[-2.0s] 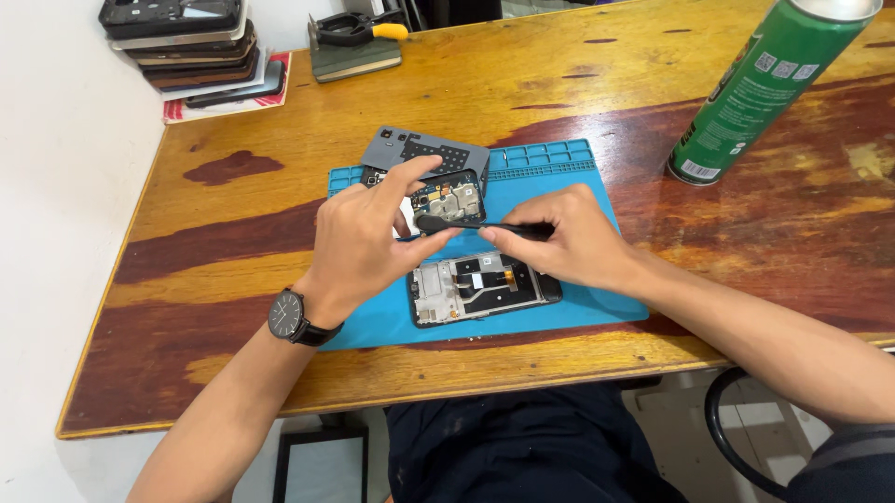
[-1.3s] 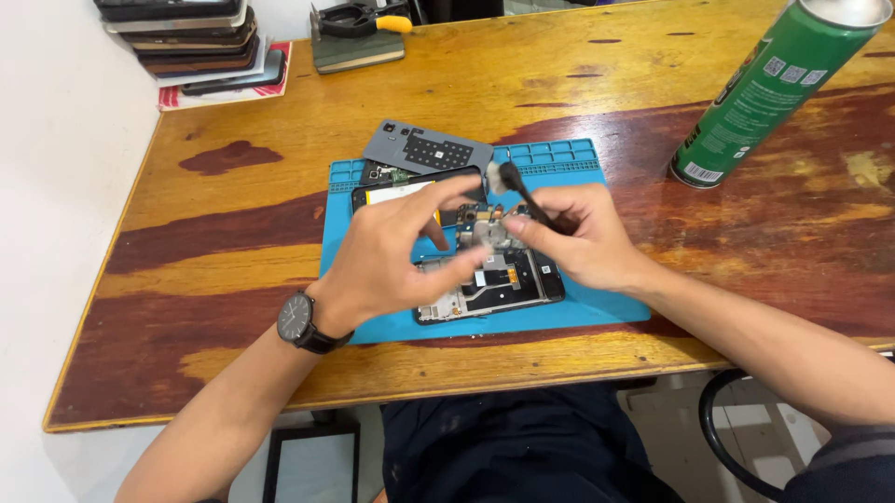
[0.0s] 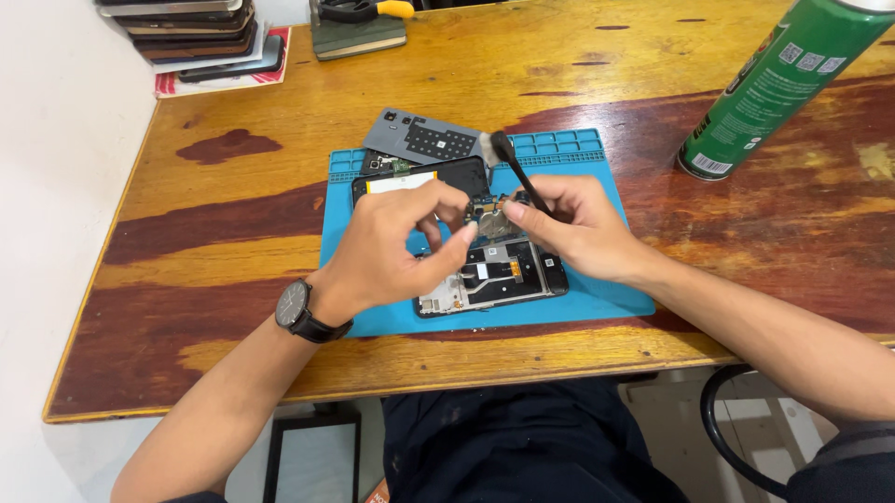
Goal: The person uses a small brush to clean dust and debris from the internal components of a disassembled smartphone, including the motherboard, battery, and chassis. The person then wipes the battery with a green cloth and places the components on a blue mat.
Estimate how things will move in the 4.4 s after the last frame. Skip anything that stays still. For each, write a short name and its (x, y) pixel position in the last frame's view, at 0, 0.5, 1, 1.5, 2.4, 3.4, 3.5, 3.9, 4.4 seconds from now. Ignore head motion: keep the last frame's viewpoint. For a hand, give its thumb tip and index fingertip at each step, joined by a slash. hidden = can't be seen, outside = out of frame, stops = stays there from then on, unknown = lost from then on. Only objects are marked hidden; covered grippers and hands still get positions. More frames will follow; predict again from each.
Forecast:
small black cleaning brush: (533, 191) (518, 191) (522, 185) (522, 185) (531, 176) (515, 157) (515, 160) (498, 198) (508, 187)
phone motherboard: (494, 219) (492, 224) (498, 203) (489, 220) (473, 201) (416, 151) (410, 148) stops
left hand: (471, 234)/(462, 219) (488, 249)/(482, 226) (487, 249)/(494, 228) (492, 261)/(481, 171) (487, 246)/(460, 161) (432, 165)/(440, 142) (427, 160)/(437, 141) (418, 152)/(427, 135) (428, 158)/(435, 139)
right hand: (512, 212)/(500, 217) (504, 212)/(488, 215) (524, 220)/(503, 167) (510, 218)/(491, 182) (514, 216)/(505, 201) (527, 171)/(505, 189) (524, 175)/(504, 189) (502, 210)/(497, 197) (508, 198)/(495, 177)

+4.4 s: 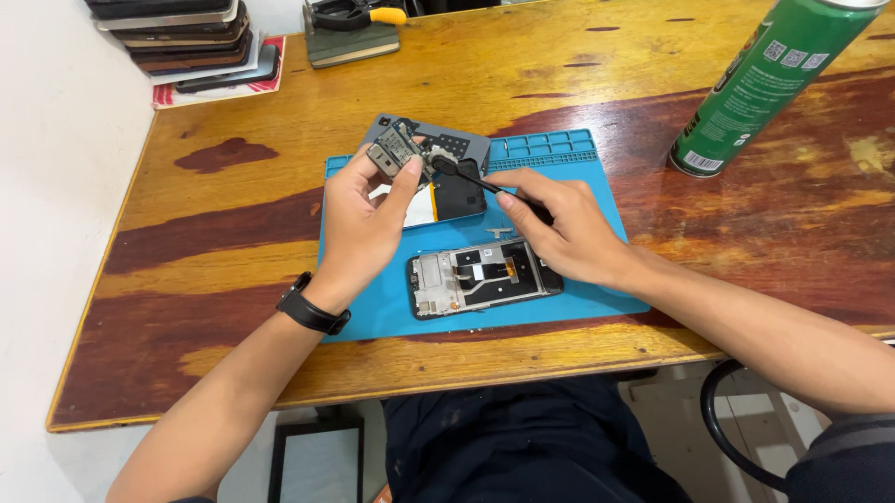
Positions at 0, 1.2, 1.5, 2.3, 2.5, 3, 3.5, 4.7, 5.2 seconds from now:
small black cleaning brush: (501, 190) (501, 187) (500, 187) (503, 187) (506, 176) (499, 190) (510, 167) (529, 202) (535, 218)
phone motherboard: (400, 151) (405, 154) (405, 153) (405, 154) (405, 154) (404, 156) (413, 164) (435, 193) (450, 205)
left hand: (420, 162)/(427, 144) (424, 168)/(432, 148) (424, 168)/(432, 148) (423, 168)/(431, 148) (424, 170)/(432, 149) (424, 171)/(432, 150) (431, 179)/(439, 160) (451, 200)/(461, 191) (468, 216)/(475, 211)
right hand: (501, 200)/(487, 180) (502, 198)/(487, 179) (502, 197)/(489, 176) (504, 197)/(493, 176) (508, 186)/(497, 170) (503, 198)/(490, 187) (516, 182)/(509, 166) (509, 204)/(497, 176) (498, 222)/(502, 211)

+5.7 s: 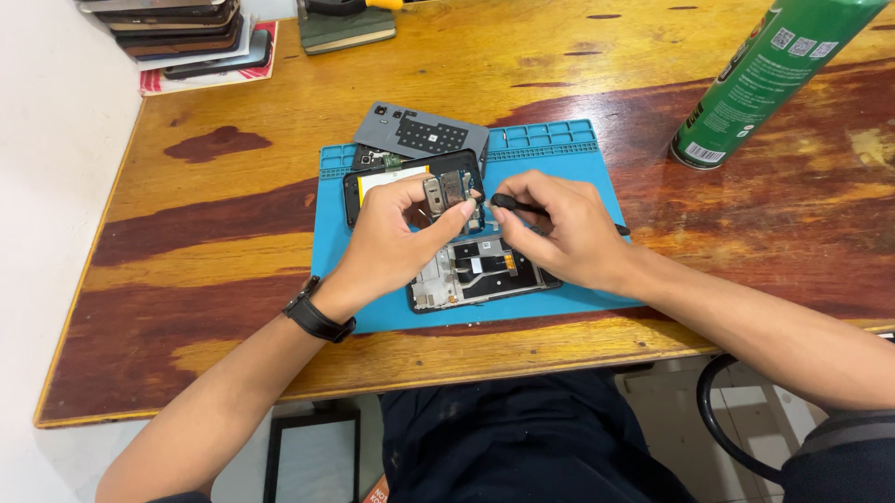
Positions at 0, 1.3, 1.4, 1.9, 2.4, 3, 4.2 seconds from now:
small black cleaning brush: (536, 210) (534, 208) (534, 208) (532, 209) (529, 215) (517, 223) (526, 209)
left hand: (470, 209)/(475, 206) (475, 220)/(477, 209) (475, 221)/(477, 209) (475, 225)/(473, 223) (474, 225)/(463, 230) (468, 232)/(466, 222) (467, 228)/(470, 222)
right hand: (497, 218)/(501, 201) (497, 217)/(503, 197) (497, 217)/(503, 199) (494, 219)/(503, 199) (494, 224)/(504, 205) (491, 237)/(498, 222) (497, 221)/(506, 196)

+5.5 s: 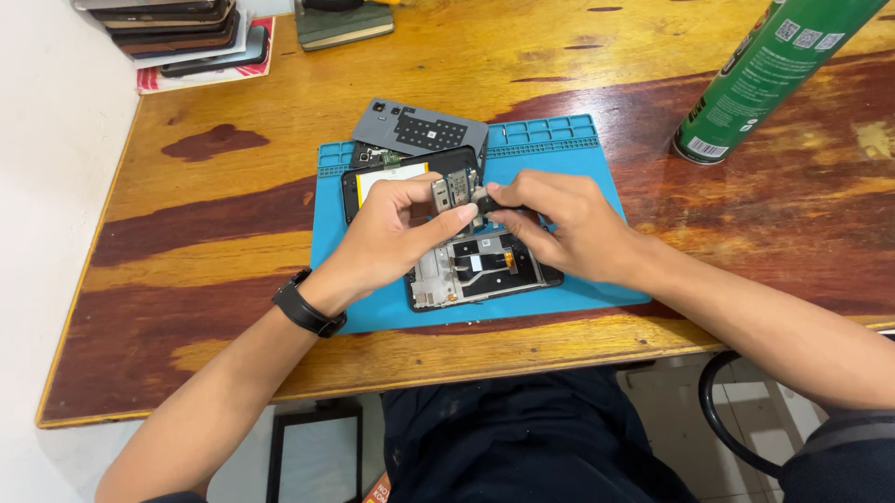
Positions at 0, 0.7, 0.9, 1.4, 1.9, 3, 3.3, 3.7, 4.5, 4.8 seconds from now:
small black cleaning brush: (523, 208) (517, 215) (516, 215) (514, 217) (517, 213) (544, 183) (531, 202) (547, 185) (532, 201) (532, 201)
phone motherboard: (457, 194) (450, 200) (449, 200) (444, 205) (449, 194) (453, 186) (462, 196) (461, 200) (479, 203) (486, 214)
left hand: (469, 214)/(479, 213) (475, 223)/(482, 206) (476, 224)/(483, 207) (477, 225)/(475, 209) (473, 220)/(473, 205) (464, 204)/(478, 186) (472, 218)/(481, 188) (473, 222)/(480, 190) (488, 237)/(483, 173) (491, 239)/(489, 171)
right hand: (496, 220)/(496, 200) (494, 230)/(488, 206) (496, 230)/(489, 208) (494, 231)/(488, 210) (496, 226)/(485, 201) (511, 186)/(517, 154) (498, 210)/(500, 190) (508, 187)/(524, 177) (502, 213)/(491, 177) (500, 214)/(484, 172)

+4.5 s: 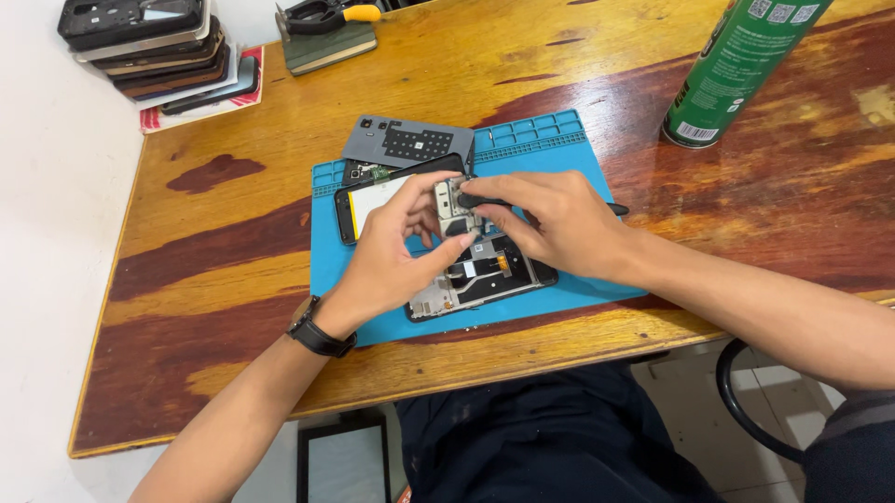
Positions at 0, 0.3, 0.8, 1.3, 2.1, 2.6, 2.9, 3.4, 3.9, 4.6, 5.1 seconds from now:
small black cleaning brush: (509, 204) (509, 205) (506, 215) (517, 213) (512, 222) (512, 227) (511, 227) (504, 225) (504, 227) (549, 155) (516, 179)
phone motherboard: (459, 210) (467, 220) (458, 214) (466, 207) (465, 215) (462, 219) (459, 220) (451, 217) (459, 219) (411, 180) (424, 176)
left hand: (470, 243)/(461, 180) (473, 244)/(467, 178) (468, 227)/(466, 184) (470, 238)/(474, 192) (461, 234)/(468, 204) (461, 238)/(467, 213) (463, 239)/(467, 213) (461, 240)/(457, 202) (458, 237)/(451, 207) (420, 183)/(413, 163) (411, 175)/(413, 151)
right hand: (481, 218)/(466, 184) (479, 219)/(458, 180) (478, 232)/(472, 212) (480, 231)/(476, 189) (479, 240)/(479, 207) (478, 246)/(481, 218) (478, 246)/(474, 216) (474, 241)/(469, 203) (480, 239)/(478, 211) (511, 150)/(516, 136) (492, 179)/(487, 162)

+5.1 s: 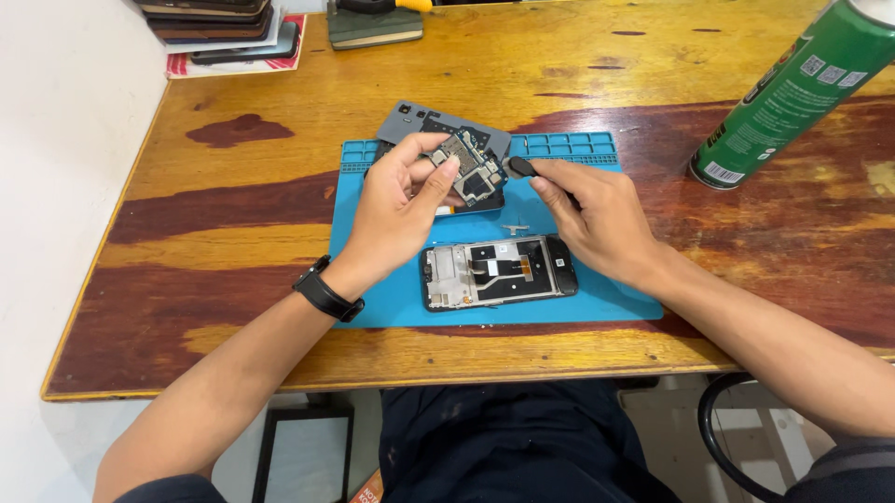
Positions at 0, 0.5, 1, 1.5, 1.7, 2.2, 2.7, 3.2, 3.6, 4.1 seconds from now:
small black cleaning brush: (557, 184) (535, 173) (534, 177) (527, 192) (525, 208) (526, 198) (540, 210) (533, 197) (539, 182) (545, 162)
phone motherboard: (466, 168) (479, 178) (476, 167) (474, 171) (477, 188) (481, 202) (483, 197) (481, 195) (482, 197) (478, 189)
left hand: (455, 164)/(458, 141) (426, 141)/(473, 152) (466, 176)/(465, 125) (453, 168)/(476, 168) (460, 178)/(479, 190) (463, 186)/(481, 202) (467, 182)/(488, 191) (486, 209)/(497, 178) (487, 213)/(492, 170) (487, 209)/(487, 170)
right hand: (533, 181)/(530, 163) (533, 183)/(522, 157) (536, 184)/(521, 158) (526, 198)/(525, 195) (518, 213)/(519, 204) (520, 207)/(532, 199) (519, 227)/(540, 214) (525, 205)/(531, 194) (528, 192)/(541, 184) (541, 168)/(550, 172)

